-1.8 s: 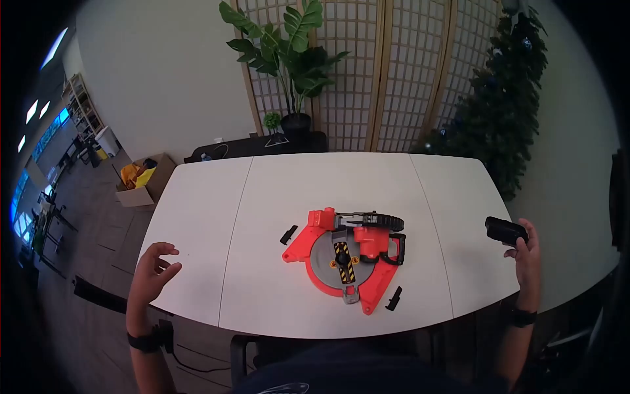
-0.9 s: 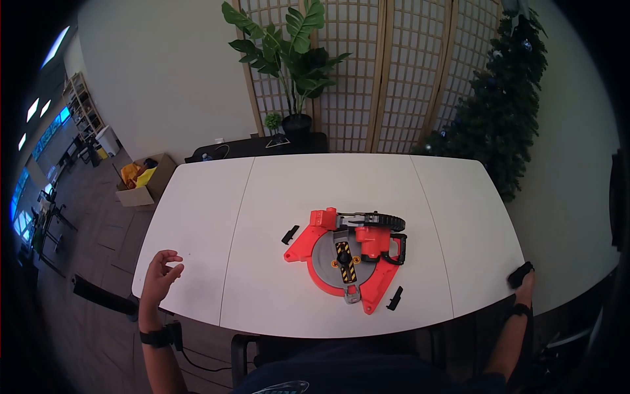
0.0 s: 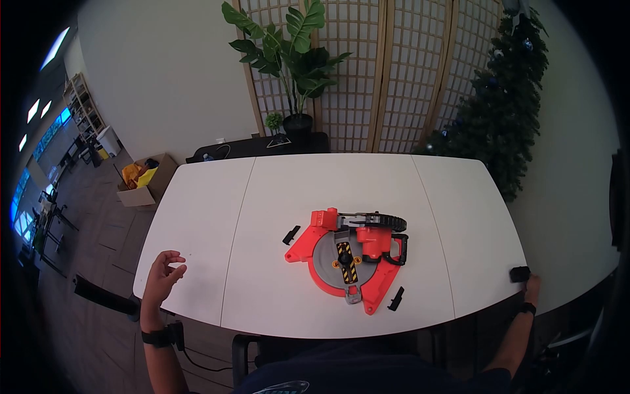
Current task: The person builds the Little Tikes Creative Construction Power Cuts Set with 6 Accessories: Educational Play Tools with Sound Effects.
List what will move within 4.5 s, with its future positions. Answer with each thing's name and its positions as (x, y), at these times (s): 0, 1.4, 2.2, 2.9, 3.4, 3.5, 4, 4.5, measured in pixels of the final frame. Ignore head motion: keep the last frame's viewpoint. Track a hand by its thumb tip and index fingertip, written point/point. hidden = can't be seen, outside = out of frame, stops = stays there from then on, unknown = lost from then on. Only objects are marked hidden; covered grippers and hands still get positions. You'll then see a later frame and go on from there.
small black handheld device: (520, 274) (524, 291) stops
toy miter saw head with blade: (366, 224) (366, 224) (345, 231) (333, 233) (304, 214) (288, 208) (274, 210) (276, 214)
orange saw base with gray turntable: (345, 262) (345, 262) (345, 262) (345, 262) (345, 262) (345, 262) (348, 276) (352, 265)
right hand: (531, 268)/(526, 274) (403, 257)/(403, 228) (383, 231)/(370, 212) (372, 230)/(357, 220) (376, 244)/(376, 208) (372, 280)/(375, 236) (370, 317)/(371, 262) (387, 291)/(370, 242)

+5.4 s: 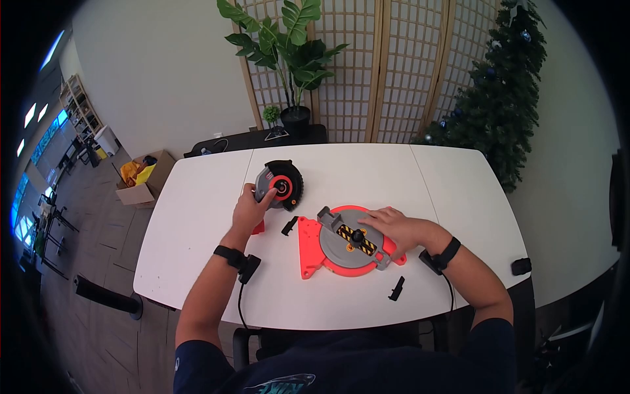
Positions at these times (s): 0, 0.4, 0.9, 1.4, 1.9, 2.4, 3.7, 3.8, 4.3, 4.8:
black plastic knob screw: (357, 235) (357, 235) (366, 221) (391, 200) (409, 208) hidden (415, 211) stops
left hand: (275, 189)/(255, 190) (271, 193)/(247, 176) (322, 240)/(314, 204) (324, 268)/(315, 213) (320, 260)/(315, 210) (321, 251)/(317, 202) (341, 205)/(337, 188) (343, 204)/(341, 187) (350, 202)/(352, 187) (346, 225)/(334, 185)
right hand: (389, 263)/(360, 219) (377, 261)/(358, 217) (369, 229)/(364, 213) (392, 204)/(392, 192) (410, 213)/(409, 199) (382, 231)/(385, 200) (394, 249)/(380, 207) stops

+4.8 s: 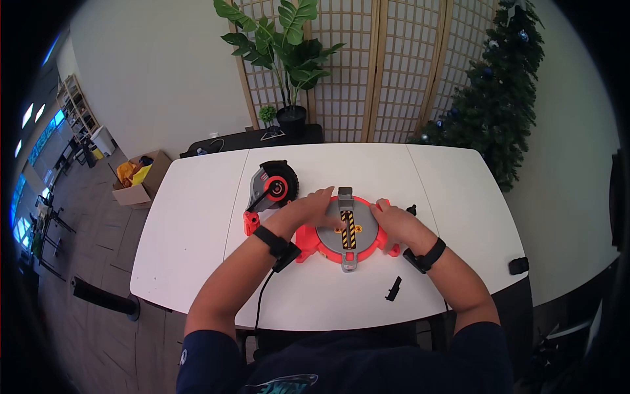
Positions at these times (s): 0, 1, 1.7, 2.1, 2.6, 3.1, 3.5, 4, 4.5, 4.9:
orange saw base with gray turntable: (348, 229) (348, 229) (345, 230) (337, 234) stops
black plastic fence piece: hidden (292, 220) (287, 212) (291, 217) (310, 211) (348, 215) (374, 208) (368, 220) stops
left hand: (342, 226)/(331, 185) (287, 226)/(284, 217) (286, 216)/(281, 214) (295, 210)/(288, 209) (310, 208)/(304, 205) (332, 215)/(326, 199) (276, 188)/(260, 164) (266, 195)/(253, 168) (268, 192)/(257, 164) (296, 216)/(293, 195)
right hand: (391, 251)/(376, 208) (391, 250)/(376, 208) (388, 250)/(372, 206) (379, 255)/(363, 210) (372, 250)/(360, 207) (348, 223)/(348, 222) (368, 210)/(377, 213) (373, 257)/(371, 215) stops

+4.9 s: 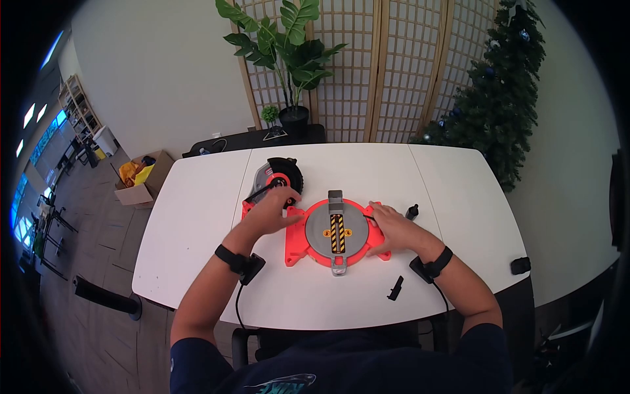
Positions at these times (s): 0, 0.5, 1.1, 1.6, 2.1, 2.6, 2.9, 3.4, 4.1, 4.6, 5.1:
black plastic fence piece: (369, 218) (365, 219) (366, 223) (365, 223) (365, 222) (365, 221) (365, 210) (352, 237) (313, 226) (306, 232) (306, 234)
left hand: (298, 214)/(296, 194) (310, 249)/(309, 212) (310, 251)/(309, 212) (311, 251)/(309, 212) (311, 251)/(310, 212) (312, 250)/(310, 207) (322, 235)/(317, 203) (341, 236)/(337, 227) (305, 225)/(294, 226) (295, 239)/(286, 236) (295, 238)/(289, 232)
right hand: (372, 254)/(372, 212) (366, 249)/(361, 208) (365, 245)/(360, 210) (365, 246)/(360, 210) (364, 245)/(364, 218) (365, 246)/(361, 212) (363, 227)/(364, 209) (346, 257)/(348, 232) (400, 283)/(384, 276) (399, 282)/(395, 279) (396, 286)/(393, 282)

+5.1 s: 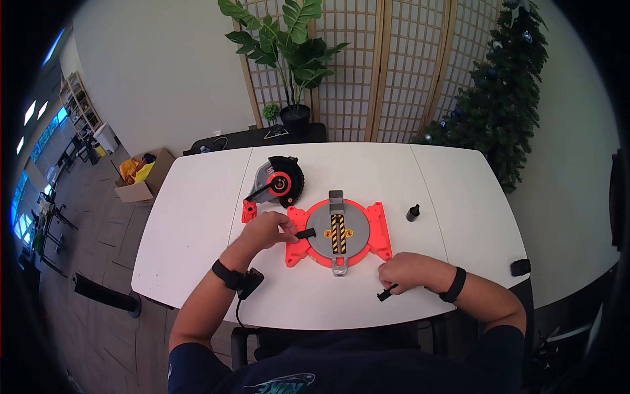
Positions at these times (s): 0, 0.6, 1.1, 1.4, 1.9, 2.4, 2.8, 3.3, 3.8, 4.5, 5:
black plastic fence piece: (387, 292) (380, 286) (356, 233) (345, 223) (349, 217) (378, 204) (372, 218) (373, 220) (378, 210) (370, 216) (365, 221)
left hand: (294, 238)/(289, 232) (305, 236)/(296, 214) (331, 236)/(328, 223) (339, 229)/(336, 219) (339, 230)/(340, 220) (310, 251)/(305, 203) (303, 262)/(305, 207) (302, 262)/(308, 211) stops
right hand: (395, 287)/(393, 283) (386, 285)/(381, 279) (358, 234)/(356, 230) (355, 225)/(354, 215) (354, 218)/(351, 208) (375, 207)/(377, 202) (370, 251)/(378, 208) (375, 254)/(375, 211) (373, 233)/(384, 213) (378, 216)/(371, 209) (373, 218)/(370, 213)

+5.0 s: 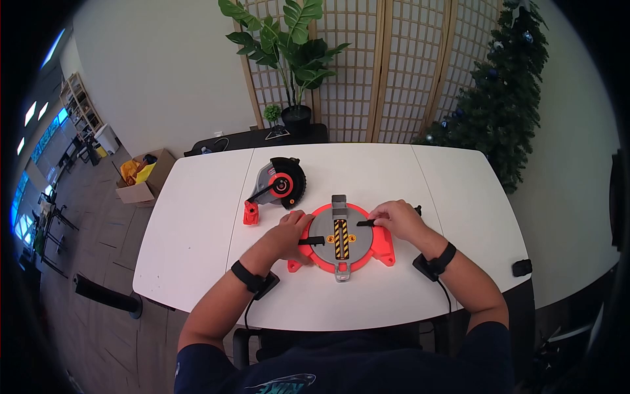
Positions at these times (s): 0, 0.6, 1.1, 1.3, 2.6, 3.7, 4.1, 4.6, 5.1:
black plastic fence piece: (312, 241) (312, 241) (312, 241) (312, 241) (325, 216) (329, 215) (315, 222) (314, 225) (313, 227)
left hand: (308, 266)/(312, 215) (308, 264)/(313, 216) (308, 264)/(312, 216) (311, 264)/(310, 213) (318, 224)/(322, 215) (323, 220)/(319, 212) (307, 221)/(307, 217) (305, 223)/(305, 220) (306, 229)/(301, 224)
right hand: (376, 220)/(373, 215) (377, 223)/(374, 218) (377, 224)/(374, 219) (377, 224)/(375, 219) (368, 225)/(369, 218) (355, 219)/(357, 213) (374, 223)/(373, 217) (381, 223)/(376, 218) (381, 223)/(376, 218)

